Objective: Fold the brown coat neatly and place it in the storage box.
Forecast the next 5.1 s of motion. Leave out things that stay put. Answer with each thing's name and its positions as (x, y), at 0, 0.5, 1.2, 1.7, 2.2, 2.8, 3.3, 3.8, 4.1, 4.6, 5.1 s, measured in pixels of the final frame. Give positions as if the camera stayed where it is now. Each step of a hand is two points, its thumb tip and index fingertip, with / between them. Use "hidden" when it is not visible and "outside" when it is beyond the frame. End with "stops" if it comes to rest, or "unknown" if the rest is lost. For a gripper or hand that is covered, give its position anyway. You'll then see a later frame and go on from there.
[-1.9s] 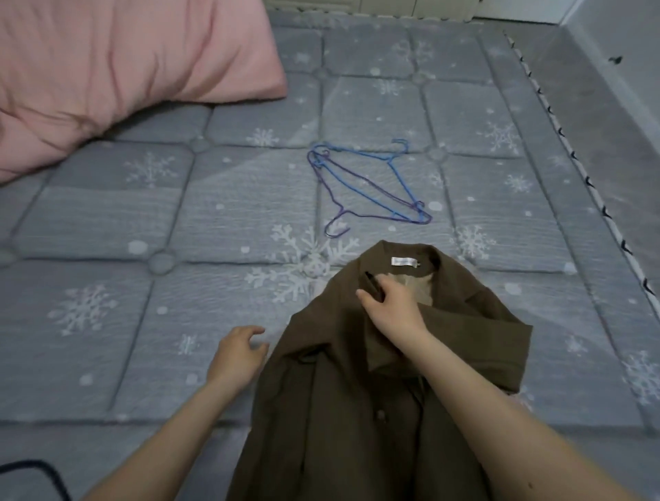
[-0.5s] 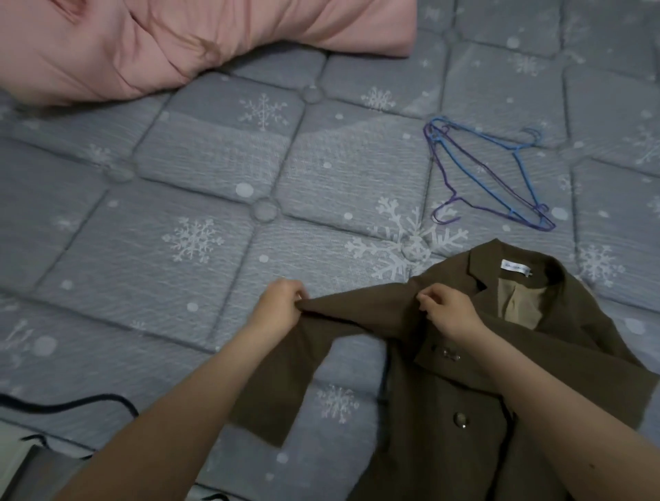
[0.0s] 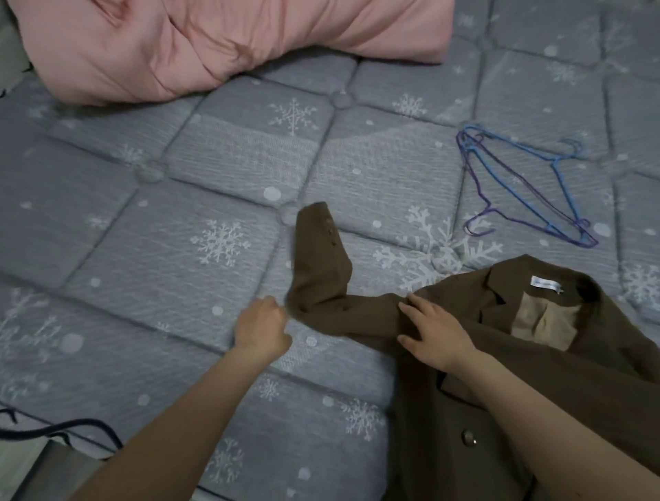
brown coat: (510, 398) (509, 384) (495, 363) (486, 370) (547, 418) (648, 482) (577, 445) (569, 446) (555, 438) (538, 432) (539, 439)
left hand: (287, 328)/(284, 317) (317, 248)/(322, 213) (269, 237)/(246, 240) (230, 235)/(217, 229) (299, 258)/(296, 268) (639, 338)/(643, 351) (582, 337)/(564, 348) (530, 403)/(523, 387) (481, 407)/(481, 385) (416, 406)/(432, 399) (435, 408)/(434, 401)
right hand: (396, 334)/(398, 297) (405, 341)/(396, 312) (409, 335)/(400, 314) (388, 350)/(376, 323) (446, 356)/(438, 328) outside/(627, 350) outside (648, 404)/(656, 371) (613, 403)/(605, 368) (595, 439)/(596, 429) (599, 440)/(581, 407)

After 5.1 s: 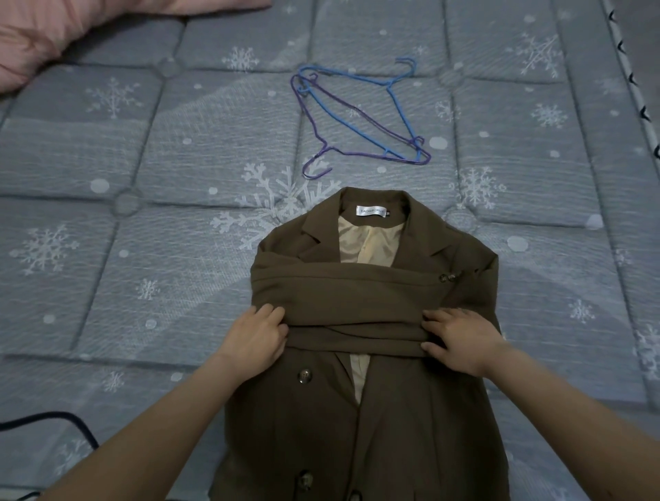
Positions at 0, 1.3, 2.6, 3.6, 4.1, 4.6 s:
brown coat: (369, 356) (366, 325) (374, 262) (363, 380) (362, 390) (360, 402)
left hand: (273, 355)/(266, 348) (314, 276)/(304, 206) (292, 115)/(287, 110) (267, 333)/(277, 321) (283, 388)/(293, 372) (288, 422)/(308, 383)
right hand: (420, 342)/(416, 317) (425, 279)/(450, 216) (447, 157)/(461, 148) (454, 356)/(432, 325) (413, 408)/(405, 381) (423, 445)/(418, 392)

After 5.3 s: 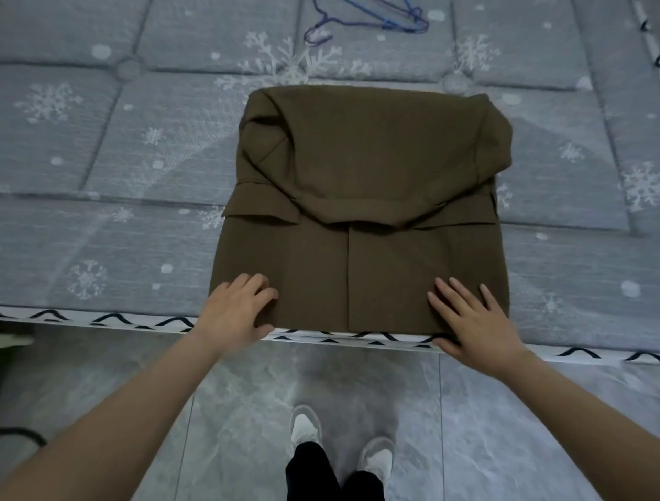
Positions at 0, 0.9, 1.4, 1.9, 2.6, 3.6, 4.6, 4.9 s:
brown coat: (363, 215) (367, 211) (364, 204) (376, 170) (379, 106) (373, 135) (376, 142) (377, 134)
left hand: (260, 345)/(263, 308) (259, 288)/(265, 278) (260, 323)/(276, 293) (221, 232)/(235, 222) (247, 71)/(274, 55) (339, 102)/(334, 96) (347, 89)/(327, 92) (347, 86)/(327, 92)
right hand: (436, 343)/(440, 307) (445, 281)/(440, 272) (437, 273)/(446, 280) (497, 227)/(485, 222) (513, 80)/(481, 71) (410, 101)/(415, 99) (400, 90)/(419, 100) (400, 87)/(427, 95)

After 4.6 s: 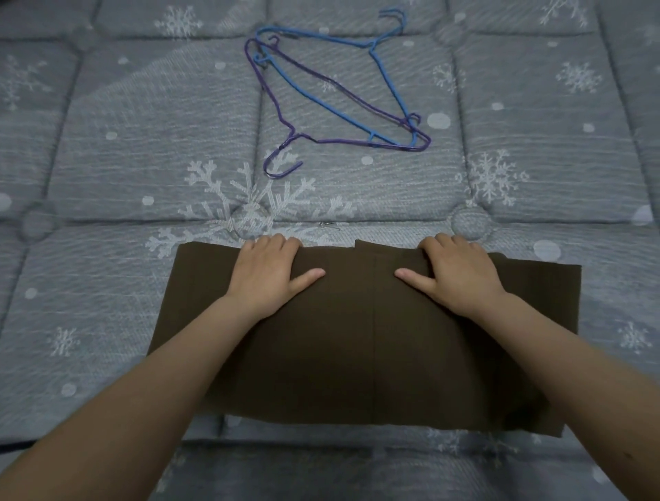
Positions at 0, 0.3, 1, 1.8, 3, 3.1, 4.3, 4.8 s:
brown coat: (366, 339) (367, 338) (366, 339) (350, 314) (319, 316) (316, 316) (314, 304) (322, 297)
left hand: (323, 267)/(297, 251) (322, 262)/(296, 262) (392, 292)/(390, 225) (361, 232)/(316, 201) (264, 375)/(245, 382) (269, 373)/(255, 359) (299, 273)/(290, 226) (308, 266)/(295, 223)
right hand: (397, 269)/(423, 257) (396, 267)/(434, 270) (418, 373)/(420, 421) (413, 351)/(415, 337) (398, 368)/(399, 382) (394, 359)/(395, 373) (319, 279)/(326, 224) (320, 265)/(329, 222)

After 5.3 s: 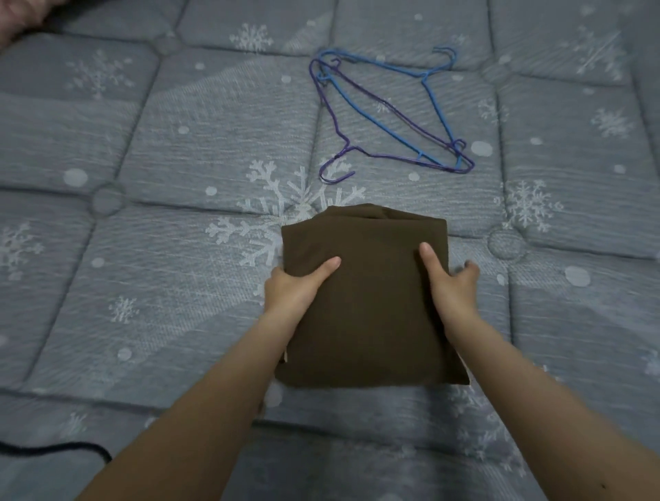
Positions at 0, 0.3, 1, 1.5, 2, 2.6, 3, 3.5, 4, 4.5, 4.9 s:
brown coat: (369, 300) (362, 298) hidden hidden hidden hidden hidden hidden hidden hidden outside
left hand: (341, 253)/(300, 270) (314, 250)/(320, 273) unknown
right hand: (421, 243)/(466, 255) (408, 241)/(410, 259) unknown

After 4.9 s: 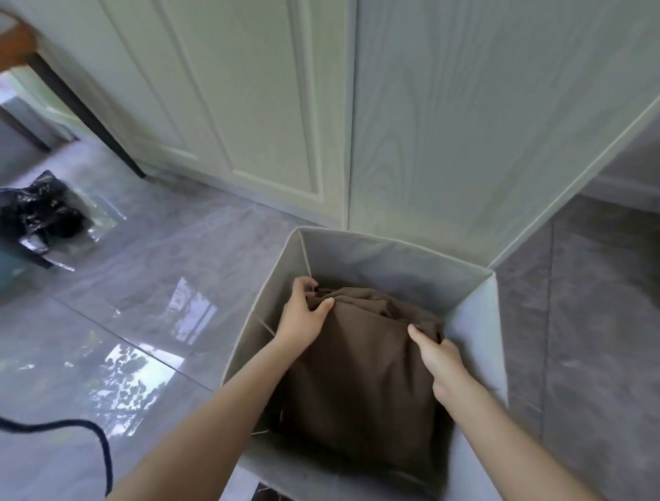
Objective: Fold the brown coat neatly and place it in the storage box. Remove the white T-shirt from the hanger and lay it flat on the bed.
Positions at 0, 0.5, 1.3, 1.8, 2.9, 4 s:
brown coat: (361, 382) (355, 360) (358, 357) (356, 358) (199, 362) hidden
left hand: (331, 298)/(318, 287) (329, 292)/(317, 285) (338, 365)/(355, 304) (316, 379)/(342, 313) outside unknown
right hand: (408, 327)/(420, 335) (394, 309)/(409, 321) (375, 359)/(382, 310) (365, 381)/(367, 329) outside unknown

